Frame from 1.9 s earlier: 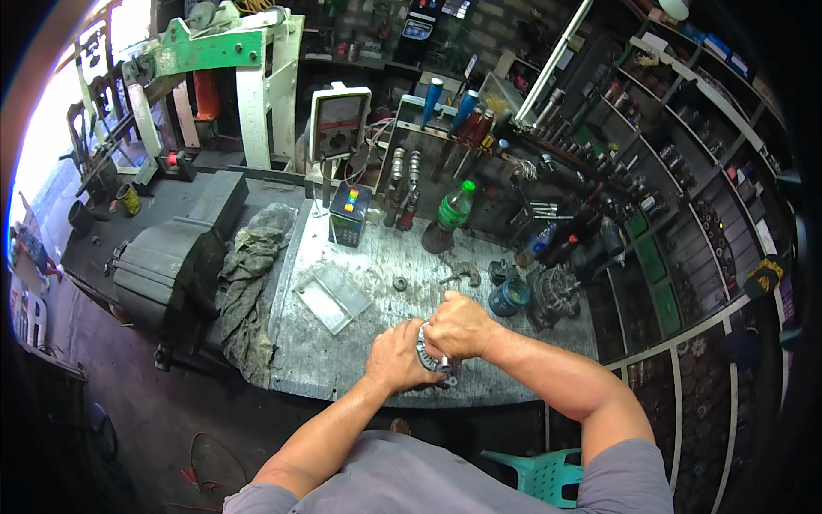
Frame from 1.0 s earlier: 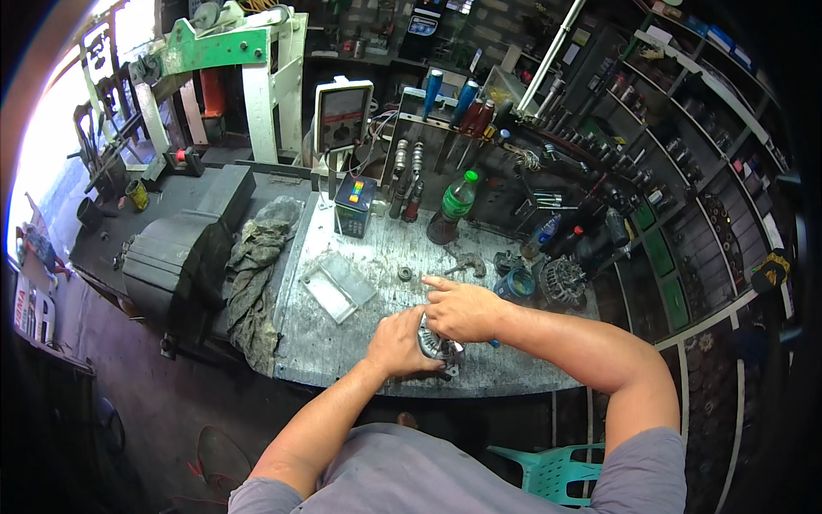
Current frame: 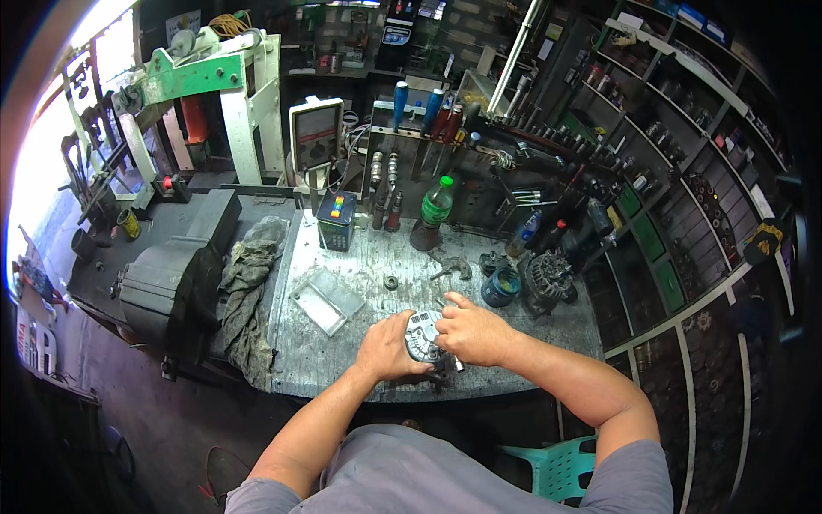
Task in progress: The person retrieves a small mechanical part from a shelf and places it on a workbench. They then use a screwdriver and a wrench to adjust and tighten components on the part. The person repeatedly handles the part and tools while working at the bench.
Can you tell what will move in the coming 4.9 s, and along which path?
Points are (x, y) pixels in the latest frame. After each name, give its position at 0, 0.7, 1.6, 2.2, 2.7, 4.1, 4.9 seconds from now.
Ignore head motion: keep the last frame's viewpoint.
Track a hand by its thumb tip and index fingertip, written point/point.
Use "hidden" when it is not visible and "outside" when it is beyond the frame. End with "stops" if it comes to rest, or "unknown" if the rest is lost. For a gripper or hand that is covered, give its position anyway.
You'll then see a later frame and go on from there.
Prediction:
small Y-shaped socket wrench: (453, 337) (448, 345) (464, 321) (457, 338) (453, 332) (530, 338) (530, 338)
left hand: (426, 366)/(410, 313) (427, 367)/(410, 314) (432, 369)/(429, 307) (431, 368)/(435, 309) (433, 368)/(437, 311) (441, 355)/(437, 334) (437, 354)/(435, 323)
right hand: (451, 345)/(451, 344) (439, 357)/(450, 352) (473, 332)/(468, 334) (456, 341)/(460, 339) (444, 351)/(456, 344) (461, 358)/(448, 342) (452, 360)/(438, 348)

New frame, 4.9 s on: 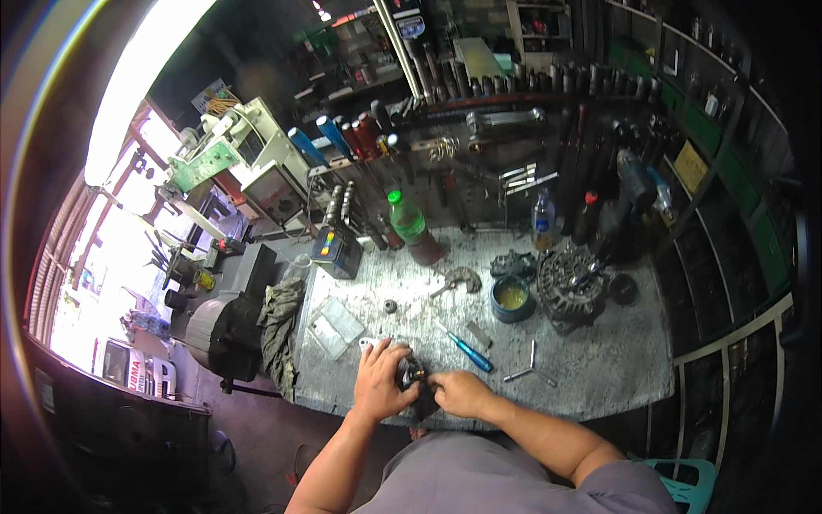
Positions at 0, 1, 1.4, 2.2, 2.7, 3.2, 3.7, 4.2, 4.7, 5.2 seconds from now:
long T-handle socket wrench: hidden hidden (504, 205) (475, 404) (470, 409) (474, 405) stops
right hand: (440, 388)/(430, 374) (479, 278)/(479, 269) (495, 209)/(508, 206) (478, 412)/(471, 398) (473, 416)/(462, 403) (473, 408)/(463, 402) (474, 405)/(463, 397) (473, 409)/(469, 401) (472, 406)/(463, 401) (470, 405)/(461, 406)

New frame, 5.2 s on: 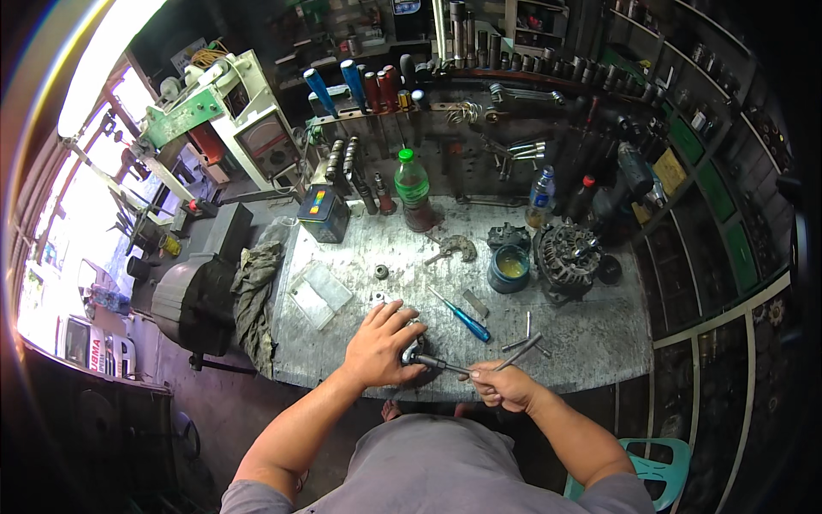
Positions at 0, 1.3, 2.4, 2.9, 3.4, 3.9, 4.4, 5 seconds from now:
right hand: (471, 375)/(460, 377) (473, 381)/(467, 368) (468, 369)/(462, 385) (479, 376)/(470, 362) (470, 369)/(476, 374) (478, 375)/(469, 362) (473, 371)/(483, 374) (476, 377)/(468, 364)

